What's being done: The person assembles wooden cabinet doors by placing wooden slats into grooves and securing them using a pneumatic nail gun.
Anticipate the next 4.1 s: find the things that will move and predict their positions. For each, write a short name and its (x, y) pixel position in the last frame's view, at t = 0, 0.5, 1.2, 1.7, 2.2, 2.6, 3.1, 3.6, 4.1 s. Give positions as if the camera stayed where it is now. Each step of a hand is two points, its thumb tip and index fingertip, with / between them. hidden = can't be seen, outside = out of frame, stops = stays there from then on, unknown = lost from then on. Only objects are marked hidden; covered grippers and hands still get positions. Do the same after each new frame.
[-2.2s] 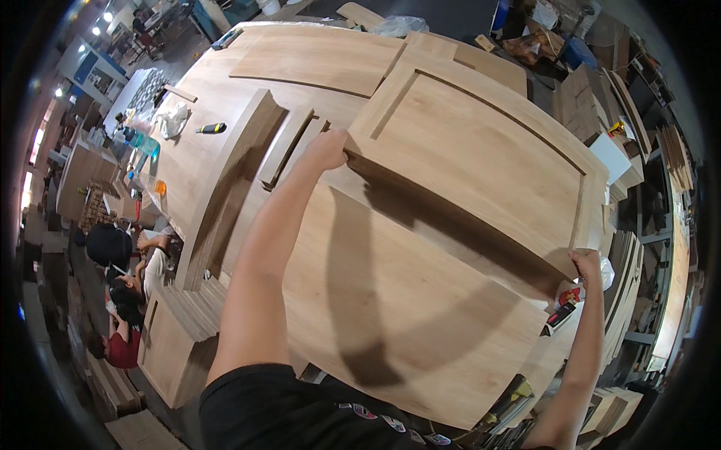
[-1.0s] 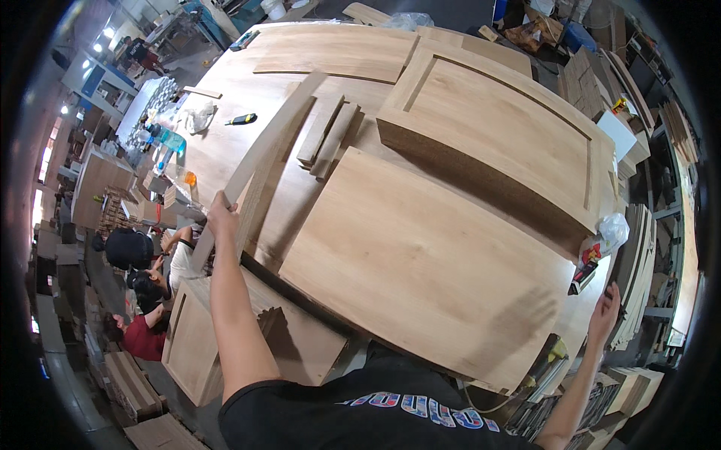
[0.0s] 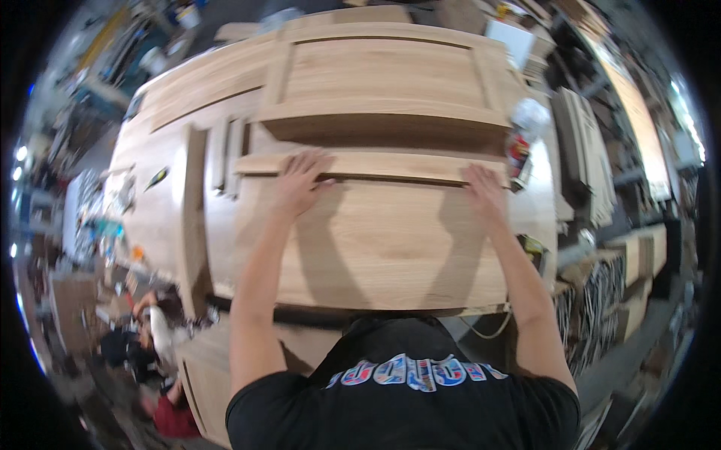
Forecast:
long wooden slat: (372, 165) (381, 163) (414, 162) (416, 166) (408, 160) (394, 162) (376, 159) stops
left hand: (329, 181)/(328, 156) (322, 174)/(320, 151) (335, 175)/(330, 146) (453, 177)/(443, 154) (453, 177)/(444, 153) (456, 179)/(447, 155) (463, 180)/(454, 159) (306, 178)/(296, 151) (266, 179)/(263, 155)
right hand: (471, 187)/(469, 169) (497, 178)/(505, 172) (494, 174)/(492, 174) (495, 175)/(492, 174) (489, 174)/(492, 166) (491, 182)/(487, 161) (494, 169)/(502, 176) (497, 170)/(504, 175) (499, 172)/(503, 177)

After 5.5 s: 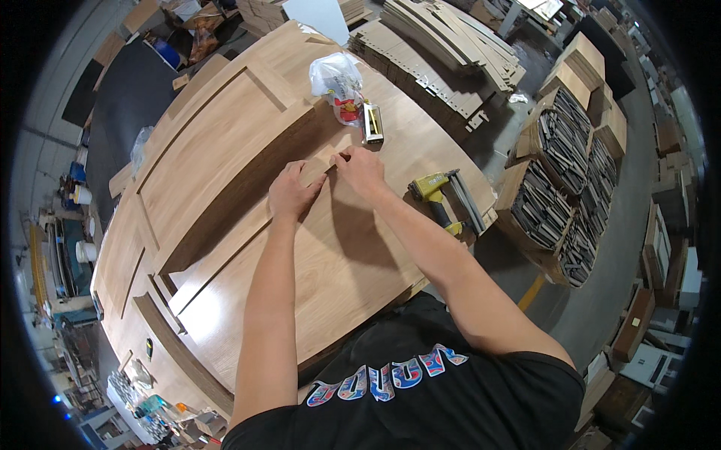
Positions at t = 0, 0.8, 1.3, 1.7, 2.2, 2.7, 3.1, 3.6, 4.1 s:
long wooden slat: (257, 220) (251, 228) (247, 234) (248, 236) (248, 236) (254, 230) (253, 230) (246, 235) (250, 230)
yellow-green pneumatic nail gun: (444, 200) (454, 171) (359, 146) (355, 148) (350, 148) (332, 163) (323, 167) (291, 194) (305, 187)
left hand: (323, 176)/(304, 164) (330, 175)/(310, 163) (330, 175)/(313, 165) (331, 175)/(314, 167) (330, 176)/(313, 171) (279, 222)/(266, 202) (259, 238)/(243, 225) (261, 236)/(247, 223) (262, 235)/(247, 219)
right hand: (334, 159)/(345, 161) (443, 172)/(449, 173) (355, 160)/(354, 157) (352, 163)/(352, 158) (349, 167)/(350, 161) (333, 180)/(329, 174) (323, 187)/(323, 181) (294, 213)/(296, 208) (306, 207)/(308, 199)

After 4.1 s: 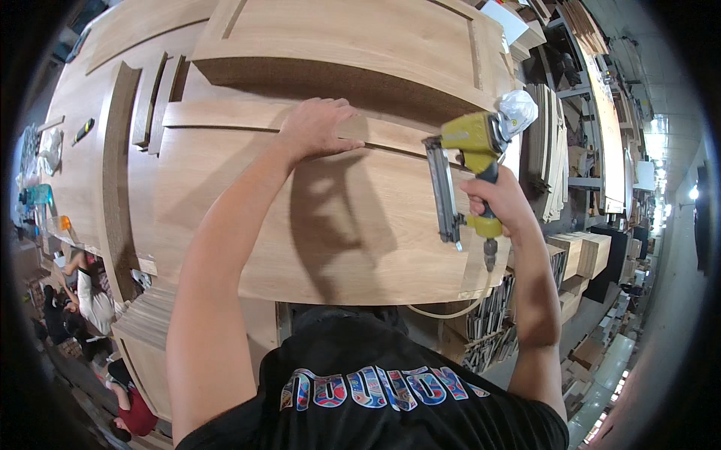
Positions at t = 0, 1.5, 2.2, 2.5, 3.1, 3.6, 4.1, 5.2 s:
long wooden slat: (349, 127) (330, 128) (328, 125) (334, 125) (322, 115) (325, 104) (335, 104) (348, 121)
yellow-green pneumatic nail gun: (467, 169) (385, 150) (342, 130) (322, 119) (264, 106) (214, 103) (193, 100) (496, 324)
left hand: (359, 145)/(353, 115) (260, 132)/(253, 103) (260, 131)/(254, 106) (251, 131)/(249, 106) (189, 128)/(190, 104) (195, 128)/(194, 101) (197, 128)/(196, 100) (383, 354)/(423, 329)
right hand: (461, 187)/(466, 182) (377, 166)/(376, 156) (332, 154)/(334, 146) (319, 146)/(320, 142) (262, 134)/(270, 130) (218, 125)/(226, 123) (198, 120)/(205, 120) (498, 334)/(499, 308)

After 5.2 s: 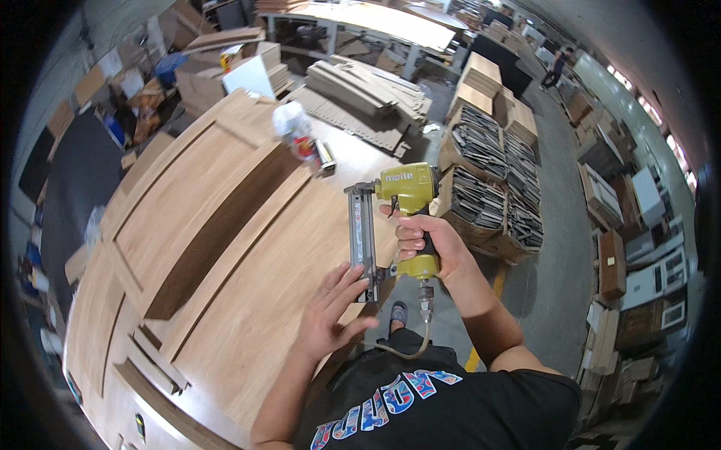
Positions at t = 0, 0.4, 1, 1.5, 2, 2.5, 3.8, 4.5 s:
yellow-green pneumatic nail gun: (397, 219) (492, 197) (488, 152) (456, 148) (453, 130) (422, 132) (342, 336) (251, 279)
strip of brad nails: hidden hidden hidden hidden (320, 147) (404, 151) (318, 359) hidden
left hand: (372, 322)/(359, 283) (484, 255)/(477, 227) (378, 171)/(371, 174) (315, 165)/(313, 170) (330, 154)/(327, 160) (411, 158)/(411, 163) (488, 399)/(416, 386) (272, 354)/(238, 327)
right hand: (404, 221)/(386, 212) (500, 194)/(488, 185) (488, 154)/(483, 148) (458, 151)/(459, 148) (456, 136)/(450, 132) (432, 134)/(411, 138) (331, 323)/(317, 335) (251, 272)/(235, 276)

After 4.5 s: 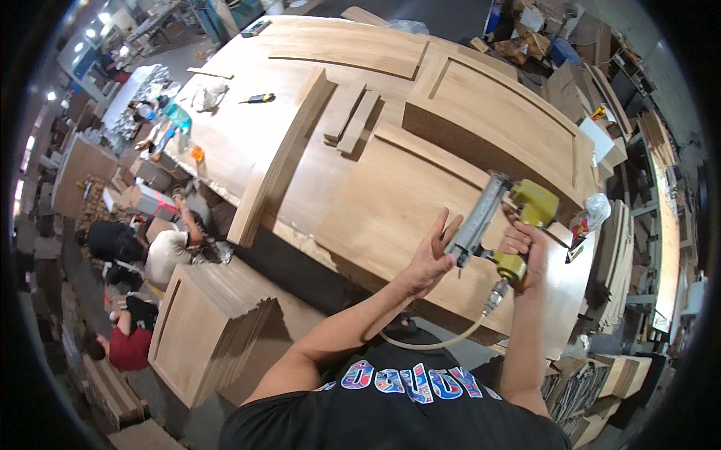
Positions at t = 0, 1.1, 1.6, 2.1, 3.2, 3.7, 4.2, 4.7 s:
yellow-green pneumatic nail gun: (509, 223) (466, 214) (438, 155) (436, 153) (408, 137) (491, 256) (505, 327) (516, 295)
short wooden slat: (344, 110) (344, 110) (344, 110) (344, 110) (344, 110) (345, 108) (322, 122) (352, 203)
left hand: (455, 258)/(446, 211) (387, 152)/(393, 137) (387, 153)/(392, 136) (389, 154)/(393, 136) (390, 159)/(395, 139) (350, 126)/(333, 116) (319, 159)/(305, 151) (343, 238)/(317, 209)
right hand: (517, 222)/(507, 207) (452, 229)/(455, 221) (431, 165)/(430, 162) (429, 164)/(430, 163) (404, 150)/(405, 152) (479, 258)/(488, 257) (504, 320)/(505, 325) (511, 293)/(513, 297)

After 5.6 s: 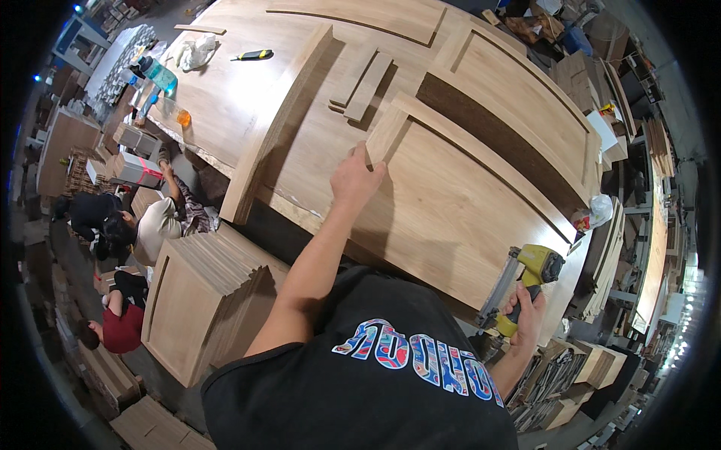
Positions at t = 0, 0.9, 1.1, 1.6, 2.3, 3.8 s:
yellow-green pneumatic nail gun: (520, 283) (505, 243) (471, 177) (430, 123) (417, 144) (399, 169)
short wooden slat: (375, 152) (376, 150) (375, 151) (375, 150) (371, 154) (357, 166)
left hand: (383, 166)/(358, 142) (384, 166)/(362, 144) (385, 167)/(363, 145) (389, 171)/(368, 148) (388, 170)/(367, 147) (359, 216)/(338, 199)
right hand: (520, 282)/(521, 286) (500, 245)/(505, 252) (464, 187)/(469, 193) (424, 132)/(425, 130) (416, 157)/(423, 155) (401, 186)/(409, 188)

